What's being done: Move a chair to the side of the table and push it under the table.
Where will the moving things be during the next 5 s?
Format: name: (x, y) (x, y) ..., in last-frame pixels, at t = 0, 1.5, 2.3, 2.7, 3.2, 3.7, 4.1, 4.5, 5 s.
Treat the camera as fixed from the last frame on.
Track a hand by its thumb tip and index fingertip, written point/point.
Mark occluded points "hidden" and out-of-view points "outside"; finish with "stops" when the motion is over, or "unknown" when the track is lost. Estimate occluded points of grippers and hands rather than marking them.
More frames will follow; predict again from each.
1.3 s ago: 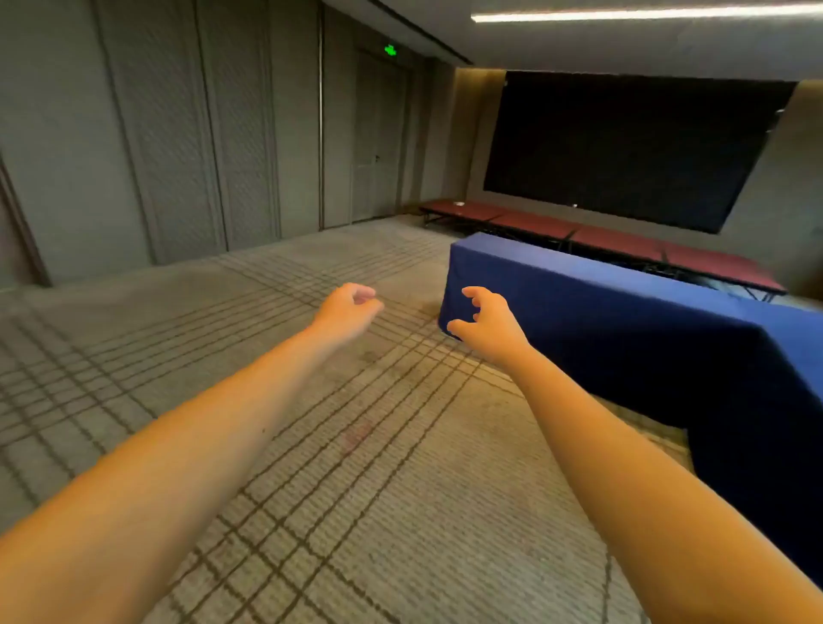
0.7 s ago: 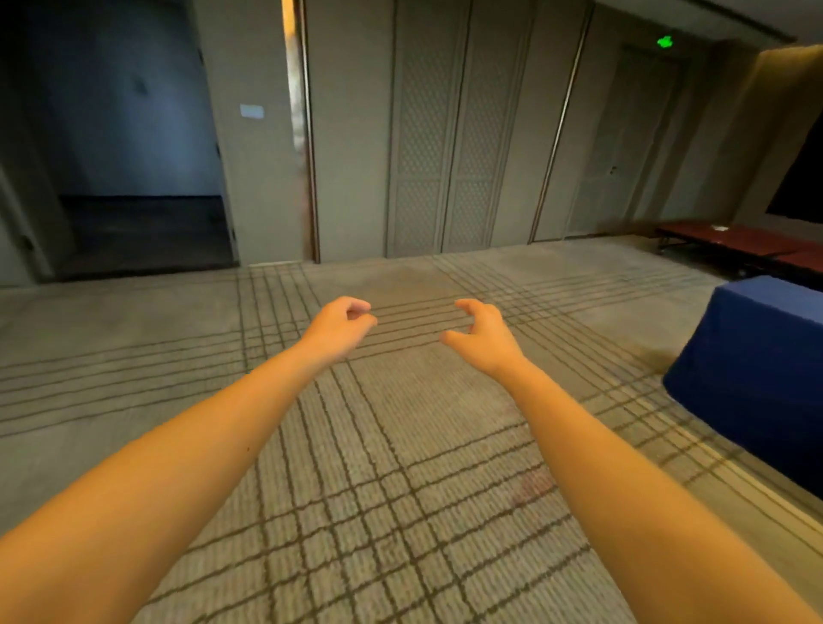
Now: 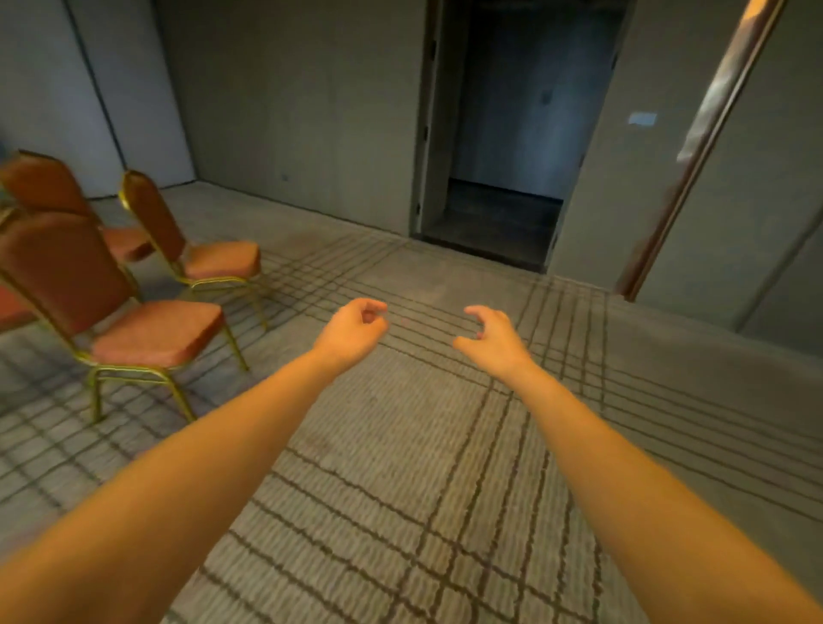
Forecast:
left hand: (385, 318)/(384, 310) (169, 244)/(162, 247) (125, 237)/(120, 244) (112, 258)/(108, 267) (159, 276)/(158, 285) (175, 294)/(181, 302) (186, 311)/(190, 319) (191, 324)/(204, 331) (191, 333)/(207, 341)
right hand: (453, 340)/(464, 312) (210, 233)/(207, 225) (142, 218)/(132, 214) (115, 239)/(99, 243) (128, 253)/(113, 262) (122, 277)/(111, 286) (125, 299)/(114, 308) (124, 318)/(104, 324) (110, 331)/(109, 337)

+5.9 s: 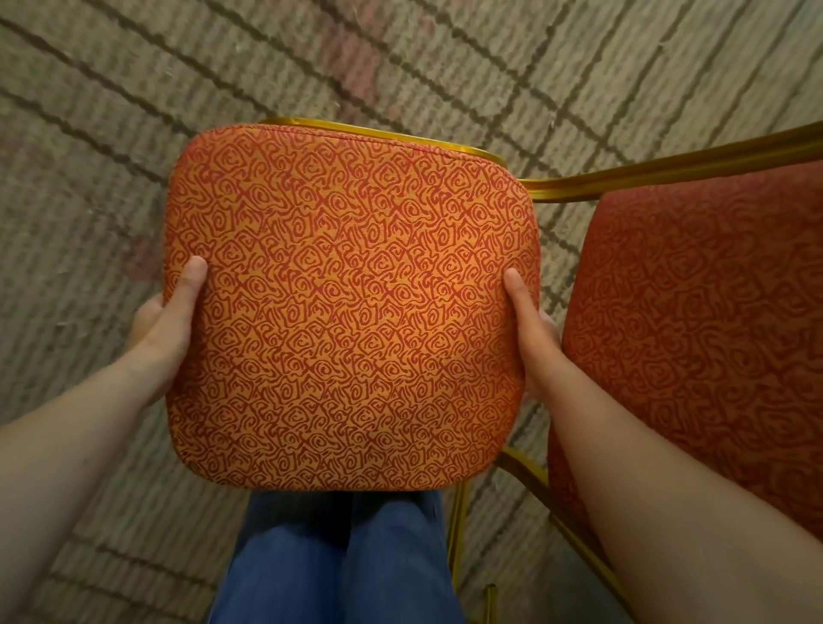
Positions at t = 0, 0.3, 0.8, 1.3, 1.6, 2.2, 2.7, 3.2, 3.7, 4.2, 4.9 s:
orange banquet chair with gold frame: (502, 328) (501, 344) (553, 389) (724, 420) (796, 414) (793, 227) hidden hidden hidden hidden hidden
left hand: (192, 258)/(205, 283) (169, 275)/(188, 302) outside/(33, 381) unknown
right hand: (507, 271)/(500, 289) (505, 287)/(497, 307) (596, 298)/(567, 323) unknown

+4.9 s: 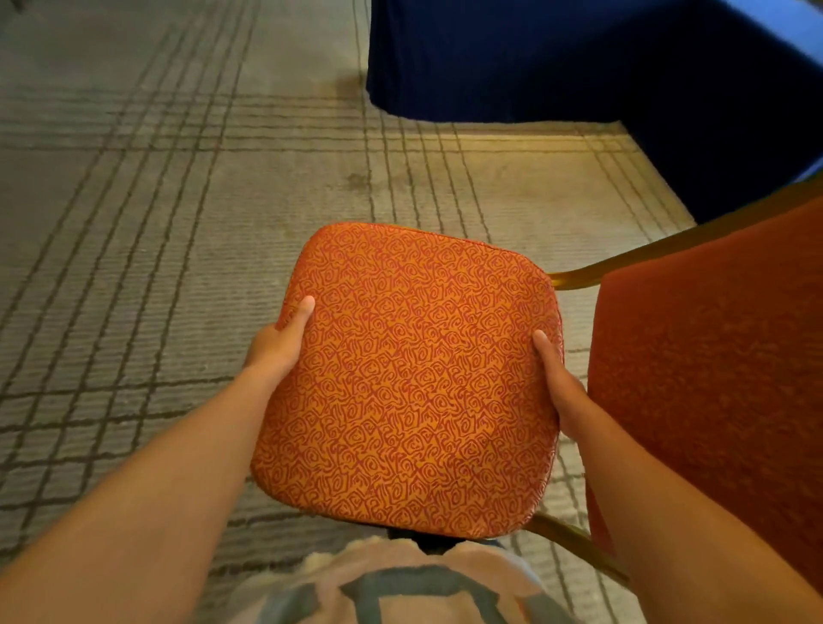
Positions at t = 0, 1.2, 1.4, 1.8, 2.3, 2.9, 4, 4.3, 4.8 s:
orange banquet chair with gold frame: (530, 399) (443, 95) (443, 68) (435, 25) outside outside outside outside outside
left hand: (306, 298)/(297, 329) (314, 34)/(307, 79) (323, 23)/(319, 66) outside/(322, 34) outside outside outside outside outside
right hand: (532, 332)/(520, 356) (447, 63)/(448, 98) (444, 43)/(447, 77) (432, 8)/(434, 39) outside/(382, 6) outside outside outside outside

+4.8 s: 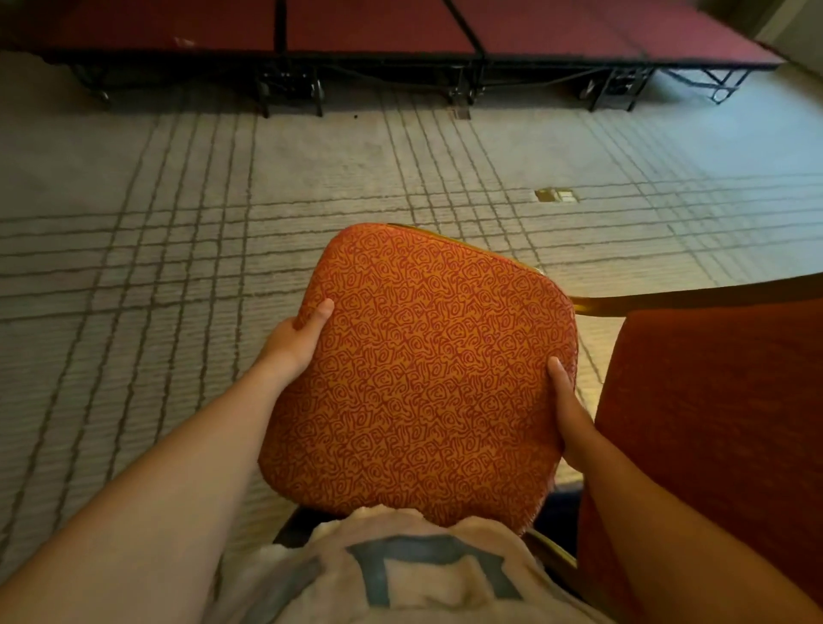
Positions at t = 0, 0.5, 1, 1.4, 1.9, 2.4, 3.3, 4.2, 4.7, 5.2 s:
orange banquet chair with gold frame: (535, 412) (558, 297) (629, 271) (699, 253) (768, 227) outside (750, 200) (709, 202) (709, 244) (660, 287)
left hand: (328, 300)/(322, 325) (426, 152)/(415, 184) (556, 138)/(537, 162) (655, 127)/(630, 149) (792, 146)/(766, 166) outside outside outside/(806, 304) (799, 349)/(791, 358) (725, 385)/(722, 394)
right hand: (551, 356)/(540, 372) (576, 246)/(567, 274) (663, 237)/(640, 273) (739, 230)/(708, 258) (803, 248)/(763, 275) outside/(786, 308) (736, 210)/(715, 226) (692, 200)/(666, 218) (692, 247)/(687, 254) (647, 287)/(638, 294)

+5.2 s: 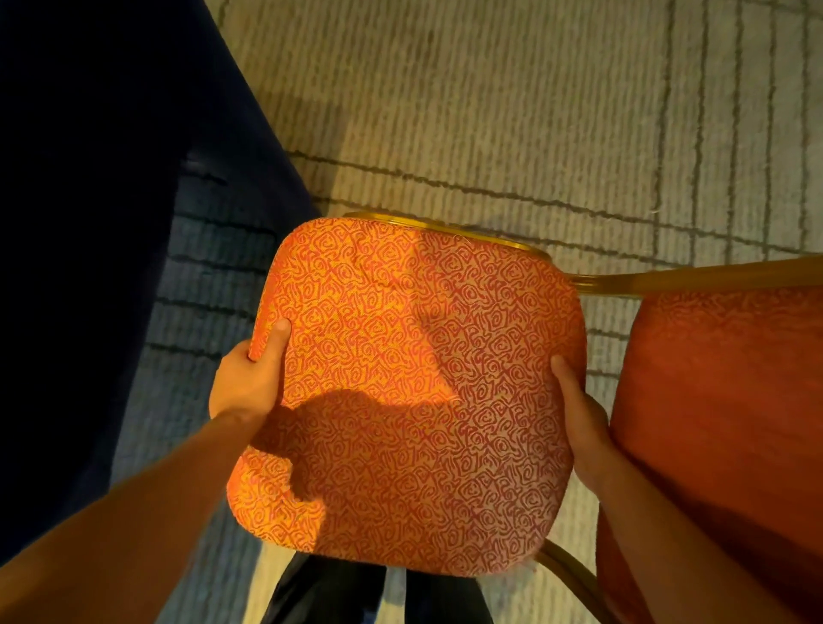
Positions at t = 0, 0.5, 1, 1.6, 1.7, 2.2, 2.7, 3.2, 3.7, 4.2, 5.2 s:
orange banquet chair with gold frame: (543, 412) (518, 387) (548, 402) (548, 402) (548, 402) (548, 402) (548, 402) (548, 402) (548, 402) (560, 399) (564, 410)
left hand: (279, 322)/(279, 360) (305, 308)/(300, 340) (317, 340)/(293, 348) (421, 443)/(412, 446) (441, 469)/(442, 468) outside outside outside outside/(788, 597) (779, 592)/(709, 610) (745, 617)/outside
right hand: (551, 356)/(536, 372) (523, 342)/(519, 359) (518, 390)/(537, 385) (549, 470)/(539, 449) (567, 482)/(559, 459) (753, 584)/(704, 528) outside outside outside/(806, 376) (803, 347)/(747, 311) (761, 338)/(748, 296)

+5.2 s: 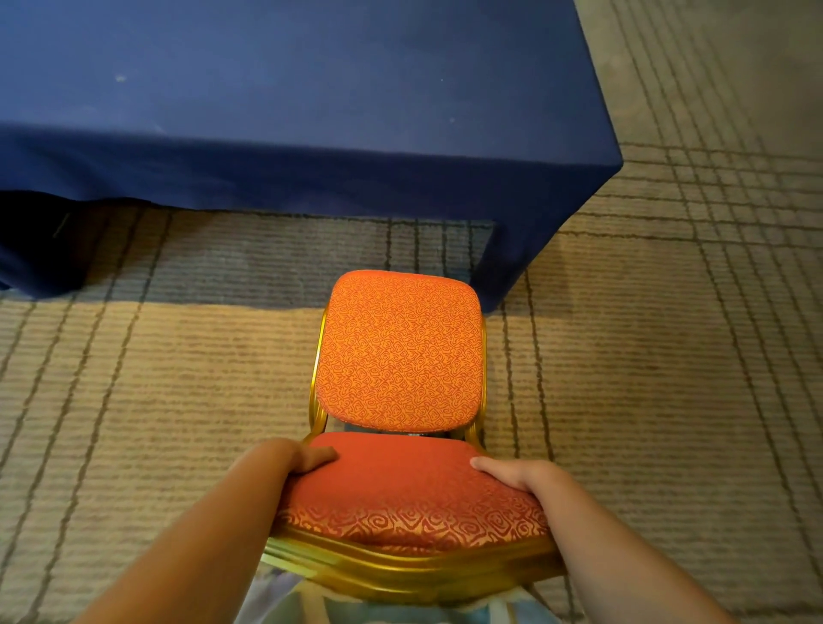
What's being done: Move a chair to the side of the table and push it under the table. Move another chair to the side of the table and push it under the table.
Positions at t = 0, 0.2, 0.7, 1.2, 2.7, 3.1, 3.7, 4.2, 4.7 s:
orange banquet chair with gold frame: (399, 431) (396, 409) (401, 305) (417, 256) (402, 242) (402, 242) (402, 242) (402, 242) hidden
left hand: (337, 446)/(303, 466) (335, 418)/(296, 436) (348, 282)/(313, 305) (378, 196)/(342, 223) (416, 129)/(417, 146) (532, 113)/(541, 114) (748, 166)/(735, 165) (818, 112)/(799, 114) outside
right hand: (469, 457)/(493, 484) (468, 433)/(491, 463) (464, 287)/(482, 316) (480, 208)/(501, 233) (506, 147)/(495, 163) (575, 171)/(581, 163) (805, 210)/(807, 202) outside outside

